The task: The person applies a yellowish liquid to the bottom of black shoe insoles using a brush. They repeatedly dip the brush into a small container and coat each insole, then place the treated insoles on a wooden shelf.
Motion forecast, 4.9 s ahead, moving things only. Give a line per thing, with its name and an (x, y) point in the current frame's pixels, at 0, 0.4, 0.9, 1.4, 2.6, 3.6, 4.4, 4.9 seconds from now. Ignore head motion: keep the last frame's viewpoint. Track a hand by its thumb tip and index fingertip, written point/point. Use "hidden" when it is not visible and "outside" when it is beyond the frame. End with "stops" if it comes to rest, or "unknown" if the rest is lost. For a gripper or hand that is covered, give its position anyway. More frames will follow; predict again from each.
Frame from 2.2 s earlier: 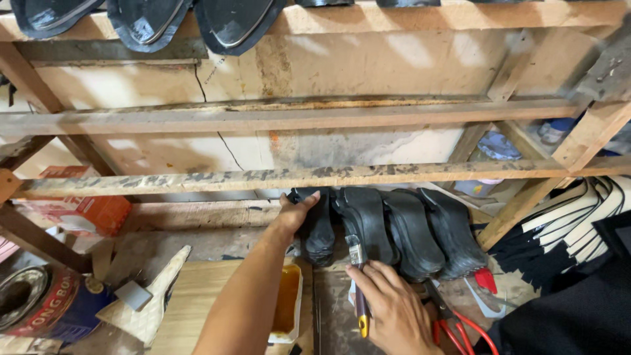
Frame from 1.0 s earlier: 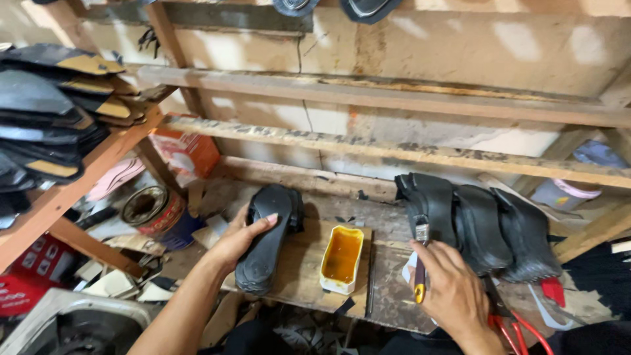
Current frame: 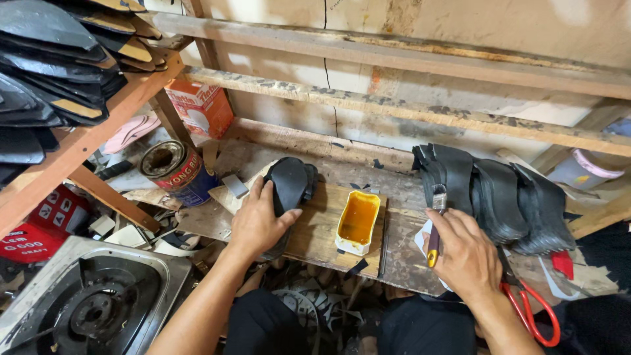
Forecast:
glue brush with maroon and yellow handle: (436, 227) (436, 228) (436, 228) (434, 238) (392, 251) (410, 229) (406, 210) (393, 208)
black pointed shoe sole with suede toe: (281, 205) (277, 206) (292, 238) (332, 271) (356, 298) (323, 252) (298, 263) (347, 260)
left hand: (296, 215)/(265, 183) (286, 215)/(261, 189) (313, 263)/(308, 247) (343, 303)/(340, 296) (342, 281)/(352, 283) (323, 269)/(336, 255) (285, 262)/(288, 239) (321, 284)/(333, 273)
right hand: (426, 235)/(432, 210) (426, 237)/(432, 210) (425, 237)/(433, 209) (411, 238)/(416, 208) (368, 279)/(377, 231) (380, 239)/(403, 198) (389, 215)/(385, 206) (360, 225)/(381, 185)

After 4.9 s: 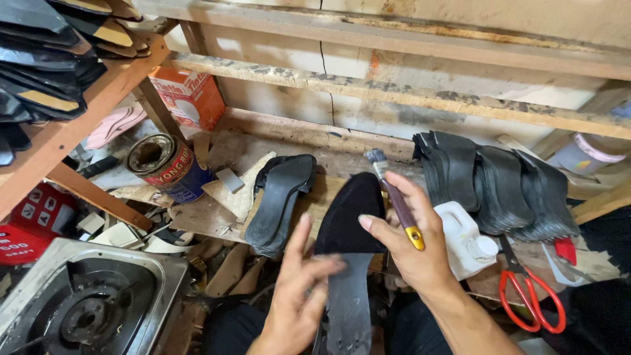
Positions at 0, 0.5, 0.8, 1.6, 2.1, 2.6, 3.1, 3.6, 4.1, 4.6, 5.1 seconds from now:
glue brush with maroon and yellow handle: (396, 199) (398, 195) (380, 193) (399, 197) (404, 213) (400, 225) (400, 224) (401, 267) (401, 288) (405, 242) (414, 201)
black pointed shoe sole with suede toe: (350, 254) (286, 227) (297, 227) (305, 230) (324, 230) (332, 231) (335, 232) (315, 221) (302, 209) (295, 217) (351, 280)
left hand: (325, 280)/(338, 269) (290, 258)/(294, 238) (307, 260)/(307, 240) (310, 267)/(310, 250) (327, 265)/(327, 248) (330, 273)/(333, 252) (334, 273)/(337, 252) (319, 254)/(321, 236) (309, 238)/(308, 225) (323, 249)/(312, 227) (316, 305)/(323, 269)
right hand: (363, 218)/(384, 176) (379, 200)/(377, 190) (370, 203)/(378, 202) (386, 209)/(390, 211) (381, 224)/(383, 214) (374, 234)/(378, 224) (378, 235)/(380, 226) (376, 278)/(381, 262) (367, 283)/(379, 270) (379, 261)/(400, 222) (388, 231)/(396, 181)

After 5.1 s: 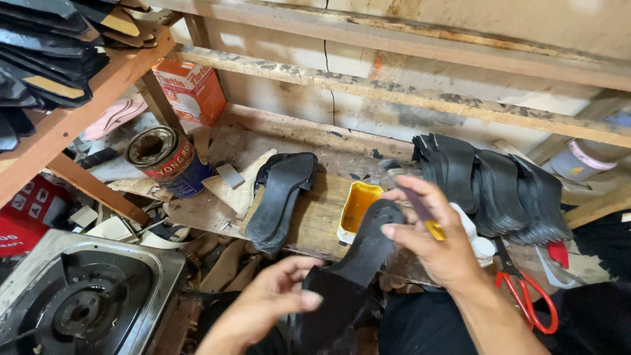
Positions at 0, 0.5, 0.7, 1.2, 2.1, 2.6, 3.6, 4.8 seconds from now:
glue brush with maroon and yellow handle: (414, 201) (388, 194) (377, 196) (409, 195) (388, 251) (394, 242) (400, 256) (399, 207)
black pointed shoe sole with suede toe: (349, 278) (310, 264) (313, 266) (319, 271) (330, 265) (335, 275) (339, 276) (313, 248)
left hand: (314, 302)/(321, 266) (304, 285)/(301, 265) (307, 288)/(305, 265) (311, 294)/(313, 269) (321, 288)/(325, 260) (323, 297)/(329, 274) (326, 297)/(331, 274) (288, 256)/(296, 243)
right hand: (388, 230)/(397, 181) (379, 203)/(378, 199) (364, 203)/(371, 207) (401, 193)/(394, 201) (365, 256)/(373, 244) (375, 250)/(378, 243) (378, 263)/(382, 252) (385, 225)/(378, 195)

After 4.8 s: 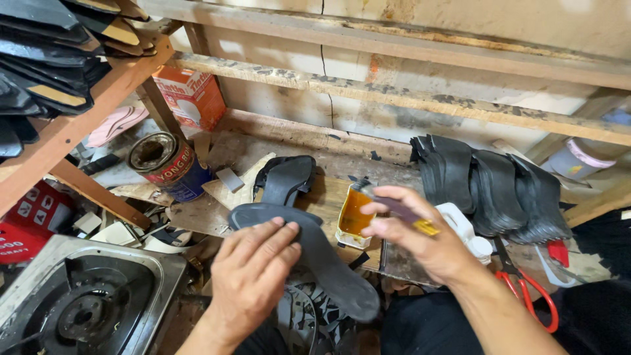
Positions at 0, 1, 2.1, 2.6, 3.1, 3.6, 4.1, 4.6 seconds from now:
glue brush with maroon and yellow handle: (396, 208) (381, 194) (392, 227) (394, 244) (409, 260) (412, 247) (396, 233) (390, 275)
black pointed shoe sole with suede toe: (311, 249) (314, 267) (328, 280) (325, 280) (321, 275) (331, 284) (336, 294) (323, 283)
left hand: (286, 257)/(294, 244) (305, 260)/(308, 243) (321, 269)/(325, 253) (317, 266)/(322, 247) (304, 253)/(309, 234) (320, 265)/(323, 248) (335, 279)/(341, 265) (315, 260)/(318, 247)
right hand: (383, 226)/(376, 197) (370, 204)/(372, 204) (370, 243)/(370, 235) (373, 260)/(373, 251) (388, 271)/(386, 260) (387, 256)/(387, 243) (372, 243)/(373, 232) (363, 279)/(369, 267)

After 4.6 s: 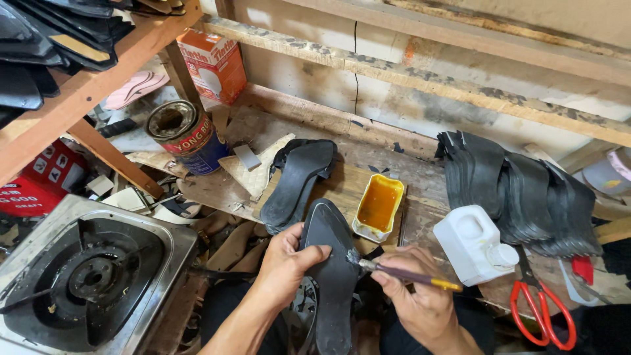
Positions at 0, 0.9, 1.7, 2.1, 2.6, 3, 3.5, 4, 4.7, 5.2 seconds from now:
glue brush with maroon and yellow handle: (404, 274) (389, 197) (425, 207) (420, 233) (432, 244) (425, 251) (393, 263) (410, 284) (426, 244) (437, 214)
black pointed shoe sole with suede toe: (332, 273) (311, 245) (316, 232) (332, 235) (332, 242) (326, 239) (329, 228) (321, 211) (315, 224) (351, 280)
left hand: (326, 250)/(330, 236) (295, 225)/(299, 205) (297, 203)/(300, 190) (311, 200)/(314, 189) (309, 205)/(314, 197) (303, 204)/(309, 190) (311, 198)/(313, 186) (297, 189)/(300, 174) (285, 227)/(275, 205) (315, 327)/(328, 292)
right hand: (375, 275)/(383, 263) (375, 207)/(383, 202) (411, 217)/(411, 213) (397, 245)/(397, 228) (401, 253)/(404, 239) (393, 256)/(395, 243) (371, 276)/(375, 258) (381, 287)/(392, 271) (395, 266)/(425, 224) (401, 248)/(420, 193)

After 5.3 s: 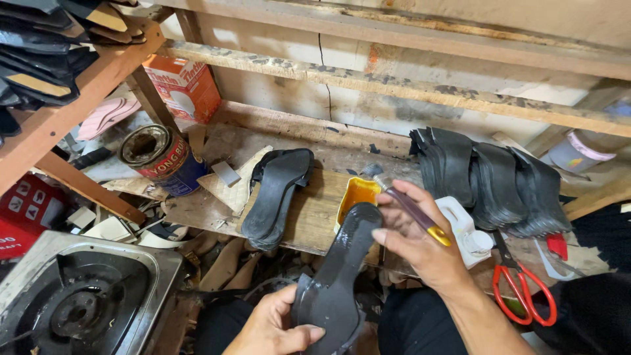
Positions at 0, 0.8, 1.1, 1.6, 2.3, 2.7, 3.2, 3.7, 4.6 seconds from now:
glue brush with maroon and yellow handle: (409, 205) (395, 244) (416, 230) (435, 227) (400, 242) (447, 227) (404, 248) (406, 267) (410, 221)
black pointed shoe sole with suede toe: (337, 280) (327, 272) (327, 270) (340, 266) (329, 278) (331, 276) (329, 269) (319, 248) (305, 226)
left hand: (316, 334)/(329, 297) (317, 316)/(325, 282) (315, 314)/(323, 285) (307, 325)/(317, 294) (316, 324)/(325, 290) (315, 324)/(329, 288) (318, 311)/(325, 281) (317, 280)/(320, 255) (311, 255)/(309, 231)
right hand: (382, 236)/(396, 186) (370, 251)/(375, 237) (392, 243)/(390, 231) (403, 225)/(409, 212) (371, 250)/(374, 238) (412, 225)/(421, 211) (378, 260)/(374, 247) (376, 274)/(379, 260) (393, 231)/(396, 220)

